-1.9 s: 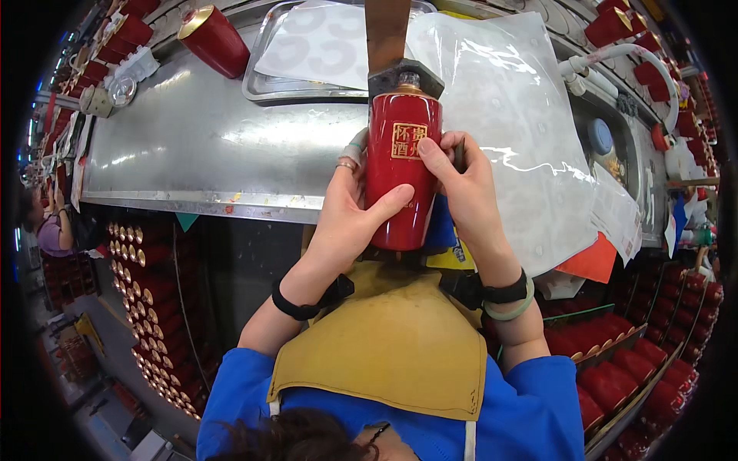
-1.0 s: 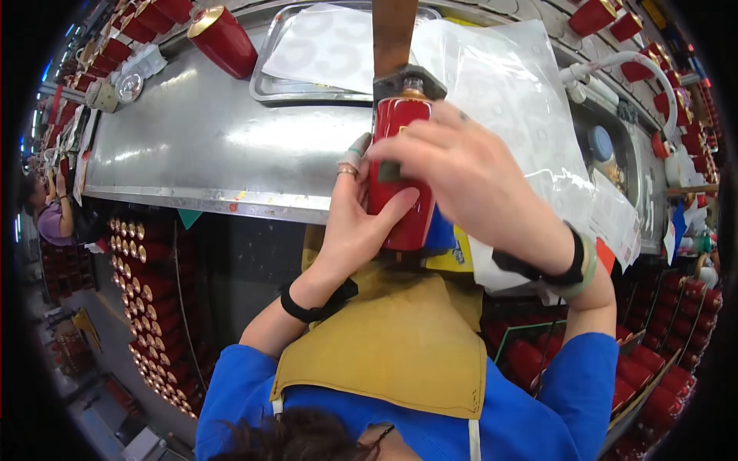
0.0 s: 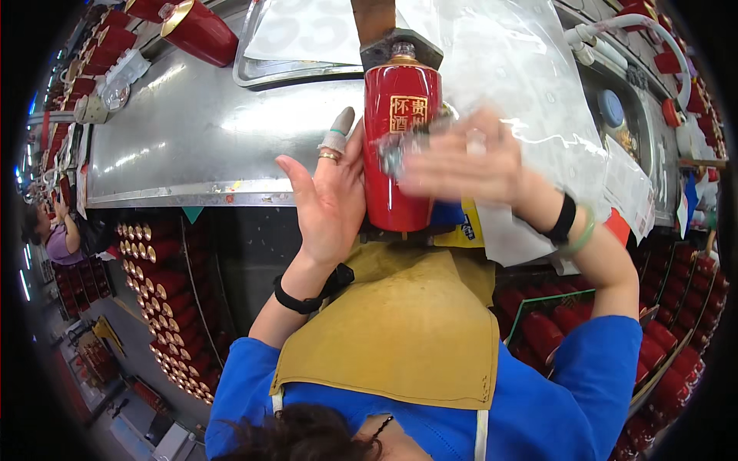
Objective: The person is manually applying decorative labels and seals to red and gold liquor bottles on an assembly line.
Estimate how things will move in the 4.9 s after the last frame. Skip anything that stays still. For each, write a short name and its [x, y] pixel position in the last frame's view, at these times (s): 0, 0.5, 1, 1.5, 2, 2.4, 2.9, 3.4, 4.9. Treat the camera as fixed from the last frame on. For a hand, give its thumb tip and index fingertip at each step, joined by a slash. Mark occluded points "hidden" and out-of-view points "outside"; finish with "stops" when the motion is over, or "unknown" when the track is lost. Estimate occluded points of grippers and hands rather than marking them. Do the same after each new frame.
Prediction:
red bottle with gold square label: [401, 144] [404, 145] [402, 139] [402, 146] [402, 144] [392, 144] [531, 311] [628, 457] hidden
small dark scraper: [398, 153] [512, 125] hidden hidden hidden outside [618, 337] hidden hidden
left hand: [269, 150]/[353, 112] [422, 170]/[364, 105] [300, 144]/[340, 111] [276, 129]/[358, 111] [268, 143]/[362, 108] [403, 124]/[396, 108] [483, 334]/[530, 192] [561, 440]/[678, 352] outside
right hand: [427, 175]/[406, 182] [507, 128]/[523, 109] [405, 188]/[397, 180] [428, 139]/[407, 127] [416, 126]/[393, 116] [447, 31]/[443, 1] [596, 336]/[632, 327] unknown

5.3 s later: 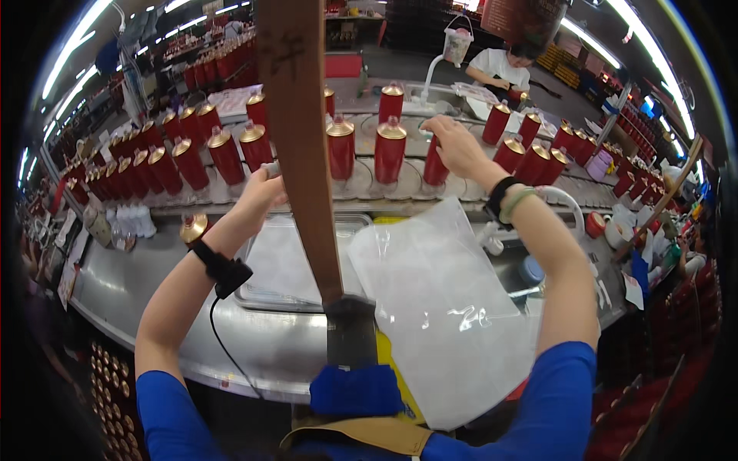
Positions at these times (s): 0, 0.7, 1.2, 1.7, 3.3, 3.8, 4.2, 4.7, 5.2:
red bottle with gold top: [340, 150] [395, 155] [341, 208] [167, 314] [196, 363] [263, 362] stops
pair of red bottles with gold tops: [413, 156] [413, 156] [470, 164] [431, 252] [161, 295] stops
left hand: [298, 173]/[297, 169] [405, 152]/[385, 128] [322, 171]/[304, 139] [171, 297]/[142, 256] [219, 355]/[177, 334] [296, 370]/[247, 337] [305, 373]/[245, 345] stops
right hand: [441, 144]/[427, 126] [469, 135]/[463, 123] [473, 133]/[478, 131] [490, 144]/[482, 137] [146, 348]/[125, 325] [374, 204]/[374, 202] [298, 232]/[298, 220] [299, 227]/[301, 218] [299, 230]/[302, 225]

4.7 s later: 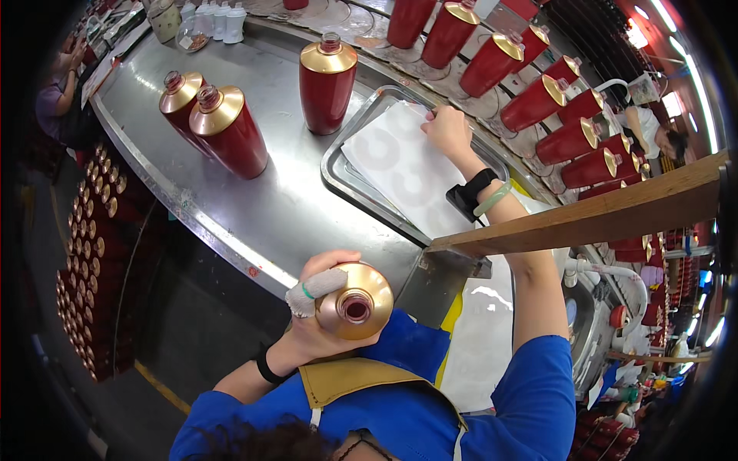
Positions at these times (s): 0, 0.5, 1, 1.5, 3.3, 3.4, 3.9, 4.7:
white cover paper sheet: [406, 167] [404, 170] [403, 167] [414, 165] [594, 420] [591, 422] [599, 403] hidden
left hand: [383, 321]/[345, 276] [379, 319]/[345, 274] [372, 310]/[339, 265] [340, 272]/[327, 169] outside outside [372, 315]/[387, 230] [388, 309]/[370, 276]
right hand: [425, 128]/[431, 120] [421, 130]/[427, 127] [430, 138]/[433, 131] [447, 136]/[452, 132] [601, 437]/[600, 438] [597, 438]/[596, 439] [604, 363]/[604, 363] [444, 163]/[460, 155]

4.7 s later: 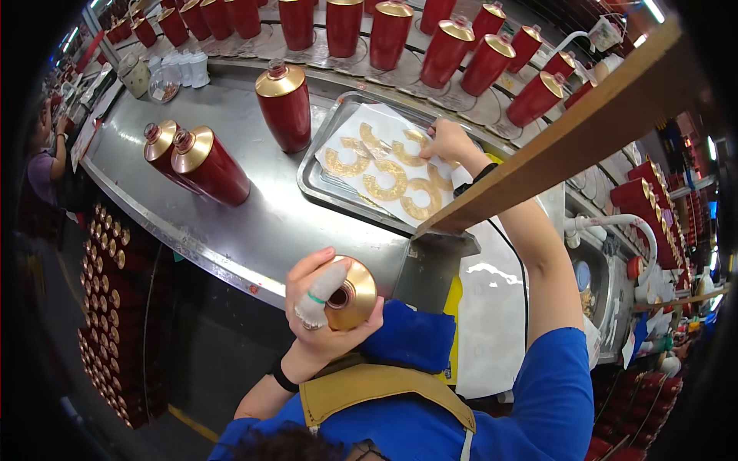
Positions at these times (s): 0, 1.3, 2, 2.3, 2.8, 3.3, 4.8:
small dark scraper: hidden [514, 335] [491, 313] [485, 311] [477, 314] [441, 315] [440, 303]
red bottle with gold top: [343, 294] [340, 246] [367, 281] [368, 291] [376, 299] [379, 296] [376, 290]
curved gold decal: [409, 150] [526, 286] [483, 269] [477, 268] [465, 266] [410, 285] [397, 292]
left hand: [378, 298]/[347, 266] [274, 187]/[359, 187] [377, 319]/[370, 237] [380, 337]/[353, 223] [353, 315]/[312, 243] [362, 308]/[339, 275] [356, 290]/[326, 250]
right hand: [420, 153]/[435, 143] [504, 307]/[509, 287] [458, 298]/[463, 263] [453, 294]/[456, 258] [439, 299]/[444, 262] [397, 309]/[405, 283] [401, 289]/[414, 265]

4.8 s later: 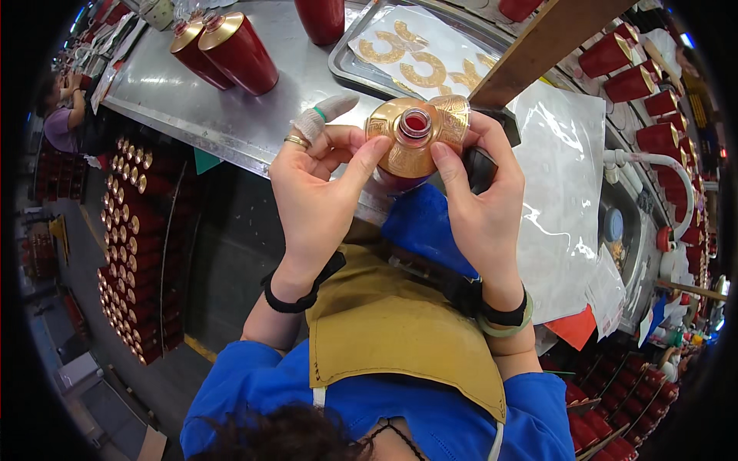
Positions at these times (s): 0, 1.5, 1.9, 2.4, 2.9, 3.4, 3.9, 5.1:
small dark scraper: [479, 169] [479, 167] [475, 165] [474, 157] [472, 159] [483, 156] [499, 150] [478, 166]
red bottle with gold top: [406, 145] [407, 145] [406, 144] [409, 145] [408, 149] [414, 130] [422, 128] [406, 144]
curved gold decal: [429, 150] [430, 145] [432, 141] [439, 133] [438, 130] [446, 119] [452, 119] [432, 138]
left hand: [383, 142]/[352, 101] [382, 143]/[353, 100] [384, 145]/[353, 99] [382, 124]/[377, 88] [427, 175]/[385, 110] [435, 163]/[383, 108] [443, 163]/[406, 109] [435, 184]/[398, 110]
right hand: [434, 147]/[450, 121] [436, 145]/[446, 119] [428, 150]/[444, 116] [421, 155]/[434, 108] [427, 150]/[435, 116] [443, 130]/[458, 106] [454, 126]/[462, 101] [409, 159]/[448, 112]

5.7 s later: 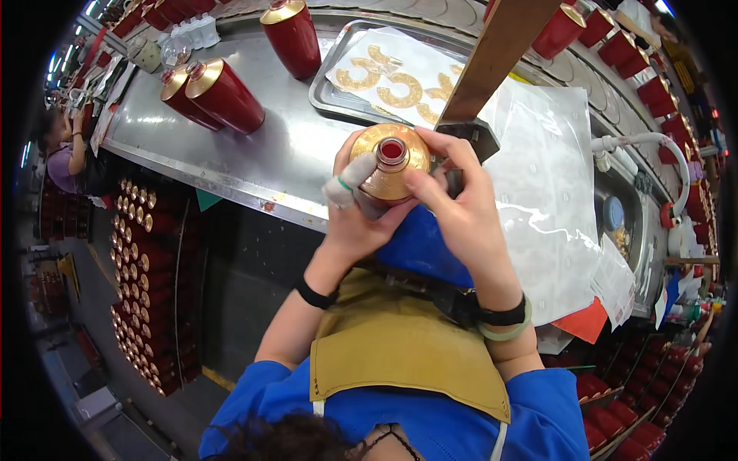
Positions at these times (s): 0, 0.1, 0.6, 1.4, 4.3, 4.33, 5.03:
small dark scraper: [453, 182] [468, 186] [452, 183] [454, 181] hidden hidden hidden
red bottle with gold top: [387, 169] [388, 169] [390, 166] [389, 167] [362, 205] [362, 205] [403, 173]
curved gold decal: [411, 164] [409, 168] [408, 167] [408, 167] [384, 199] [384, 199] [416, 177]
left hand: [414, 204]/[375, 144] [411, 215]/[371, 137] [373, 172]/[366, 132] [398, 179]/[369, 128] unknown
right hand: [405, 177]/[416, 138] [421, 171]/[422, 143] [408, 172]/[411, 136] [414, 168]/[412, 137] [690, 231]/[683, 142] [690, 231]/[683, 142] [406, 194]/[415, 133]

